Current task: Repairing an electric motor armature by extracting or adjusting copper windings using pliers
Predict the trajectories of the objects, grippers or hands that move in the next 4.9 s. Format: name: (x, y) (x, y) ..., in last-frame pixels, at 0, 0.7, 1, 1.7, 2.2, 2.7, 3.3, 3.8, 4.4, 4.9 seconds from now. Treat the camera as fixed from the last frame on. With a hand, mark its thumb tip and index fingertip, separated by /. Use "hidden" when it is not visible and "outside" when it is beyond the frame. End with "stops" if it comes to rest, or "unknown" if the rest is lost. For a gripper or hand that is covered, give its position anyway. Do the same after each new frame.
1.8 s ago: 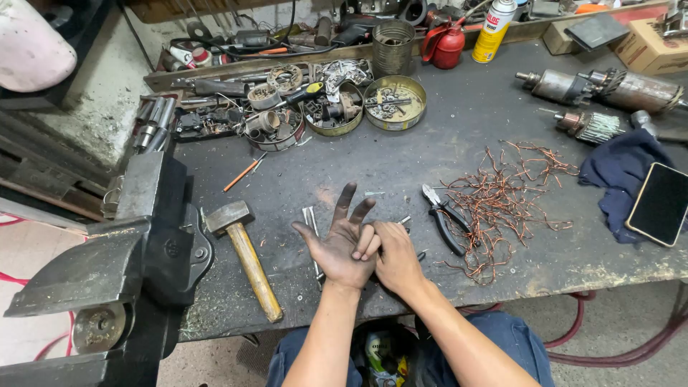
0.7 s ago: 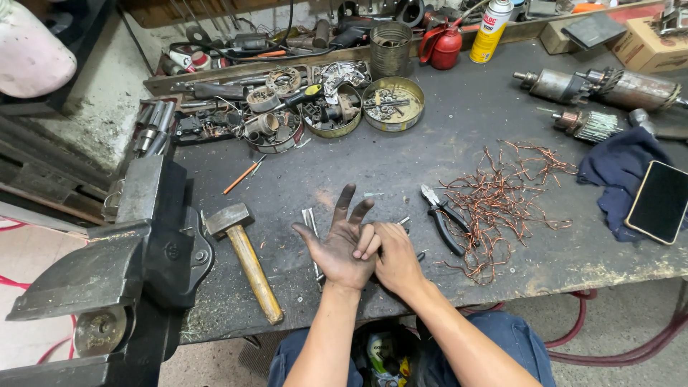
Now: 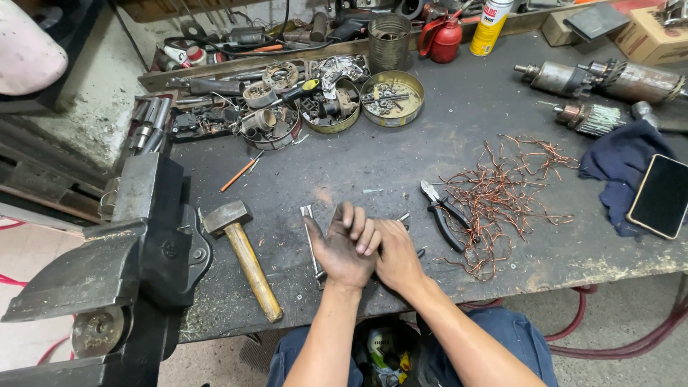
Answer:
left hand: (293, 219)/(343, 229) (294, 222)/(336, 251) (283, 226)/(329, 249) (284, 224)/(342, 191) (344, 225)/(339, 238) (287, 225)/(333, 248) (283, 230)/(354, 187) (282, 229)/(341, 179) stops
right hand: (363, 243)/(366, 237) (366, 247)/(368, 236) (405, 214)/(395, 230) (420, 205)/(406, 241) (406, 208)/(406, 240) (421, 207)/(405, 241) (421, 208)/(405, 240) (420, 207)/(404, 241) (429, 208)/(407, 240) (446, 206)/(391, 185)

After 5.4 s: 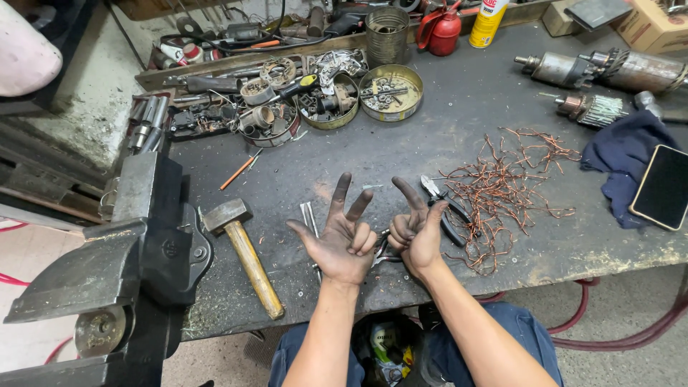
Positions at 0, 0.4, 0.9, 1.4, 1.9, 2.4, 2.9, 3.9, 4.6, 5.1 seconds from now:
left hand: (282, 225)/(344, 176) (291, 219)/(331, 246) (283, 230)/(345, 195) (279, 229)/(331, 177) (279, 228)/(334, 177) (346, 214)/(337, 230) (293, 218)/(331, 245) (281, 225)/(345, 185) (285, 222)/(349, 188) (286, 221)/(349, 189)

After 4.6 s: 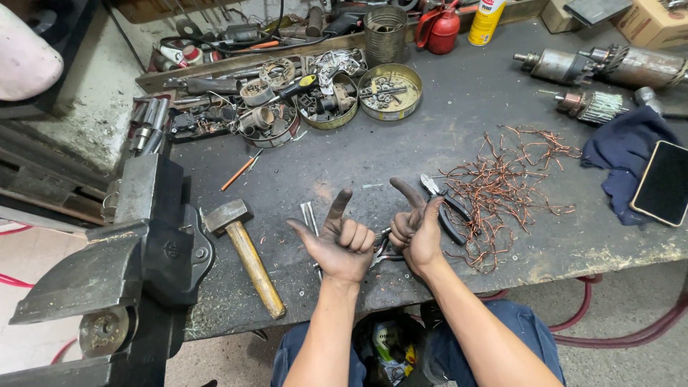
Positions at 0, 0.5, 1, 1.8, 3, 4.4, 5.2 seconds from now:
copper-wound motor armature: (378, 240) (378, 240) (378, 240) (378, 240) (378, 240) (336, 278) outside
needle-nose pliers with red and black handles: (384, 256) (384, 256) (384, 256) (384, 256) (384, 256) (406, 264) outside
left hand: (283, 226)/(345, 189) (284, 225)/(346, 190) (284, 225)/(345, 190) (285, 217)/(333, 177) (363, 271)/(337, 238) (326, 267)/(331, 242) outside
right hand: (447, 197)/(397, 179) (447, 197)/(397, 179) (446, 196)/(395, 180) (445, 203)/(397, 181) (386, 264)/(383, 240) (403, 277)/(413, 266) outside

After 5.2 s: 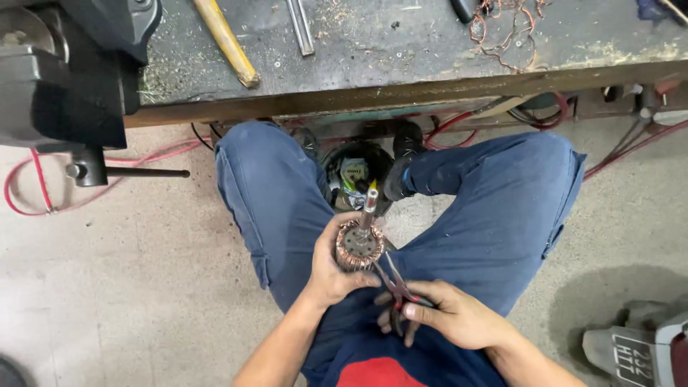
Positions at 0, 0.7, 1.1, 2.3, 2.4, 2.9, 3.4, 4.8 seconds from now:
copper-wound motor armature: (359, 243) (378, 376) (385, 339) (359, 267) (357, 265) (357, 268) (361, 294) (365, 276)
needle-nose pliers with red and black handles: (399, 293) outside (457, 368) hidden hidden (559, 277) (421, 336) (411, 323)
left hand: (381, 286)/(364, 217) outside/(386, 345) (373, 359)/(398, 303) (335, 236)/(377, 244) (332, 236)/(375, 243) (332, 244)/(378, 249) (335, 262)/(389, 270) (359, 251)/(384, 260)
right hand: (405, 309)/(382, 303) outside (478, 377)/outside (551, 291)/(529, 276) (572, 300)/(556, 266) (571, 278)/(552, 269) (425, 349)/(406, 363) (413, 328)/(388, 340)

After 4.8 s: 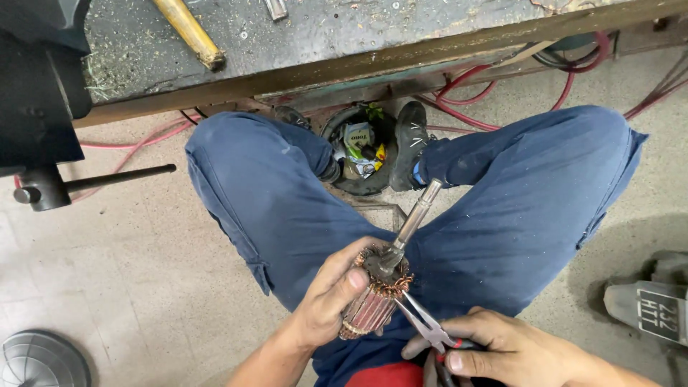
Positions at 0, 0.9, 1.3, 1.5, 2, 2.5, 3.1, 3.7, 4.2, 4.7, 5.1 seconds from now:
copper-wound motor armature: (376, 290) (373, 276) (375, 282) (376, 278) (379, 280) (359, 257) (370, 261) (374, 263) (373, 261) (375, 273) (375, 265)
needle-nose pliers with red and black handles: (440, 340) (432, 326) (433, 326) (432, 323) (438, 319) (423, 319) (412, 298) (418, 301) (420, 299) (416, 313) (421, 308)
left hand: (367, 273)/(400, 263) (359, 261)/(392, 246) (364, 272)/(399, 256) (369, 276)/(401, 259) (386, 302)/(395, 255) (350, 254)/(368, 232) (365, 262)/(392, 245) (378, 262)/(396, 249) (376, 264)/(389, 247) (376, 284)/(395, 263) (379, 279)/(396, 253)
right hand: (446, 360)/(412, 360) (430, 345)/(423, 361) (434, 344)/(431, 366) (430, 339)/(444, 361) (436, 343)/(448, 335) (434, 345)/(442, 333) (415, 317)/(397, 312) (409, 323)/(422, 332) (423, 325)/(427, 316) (420, 331)/(419, 329) (424, 324)/(403, 323)

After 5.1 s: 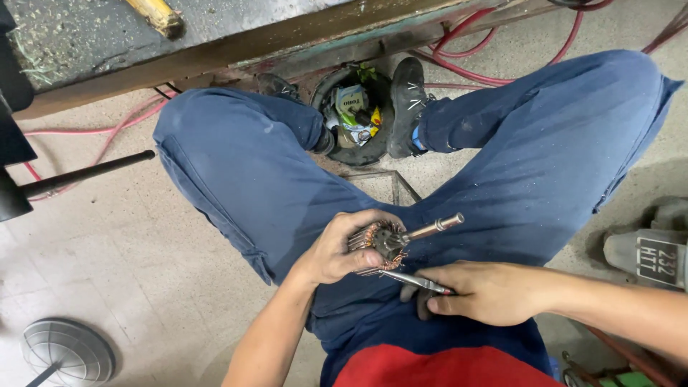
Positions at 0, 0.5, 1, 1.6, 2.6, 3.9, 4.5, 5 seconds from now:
copper-wound motor armature: (377, 246) (380, 230) (379, 223) (376, 229) (381, 234) (373, 217) (374, 219) (379, 217)
needle-nose pliers with red and black handles: (428, 285) (418, 261) (415, 255) (416, 263) (415, 255) (407, 247) stops
left hand: (382, 263)/(399, 231) (388, 232)/(395, 213) (379, 217)/(388, 201) (369, 208)/(380, 197) (375, 214)/(385, 200) (361, 192)/(378, 189) (363, 191)/(381, 195) (367, 187)/(389, 187)
right hand: (432, 302)/(409, 301) (416, 272)/(413, 270) (421, 275)/(425, 266) (415, 286)/(393, 290) (413, 284)/(444, 286) (416, 263)/(413, 247) (405, 257)/(409, 259) (417, 266)/(432, 277)

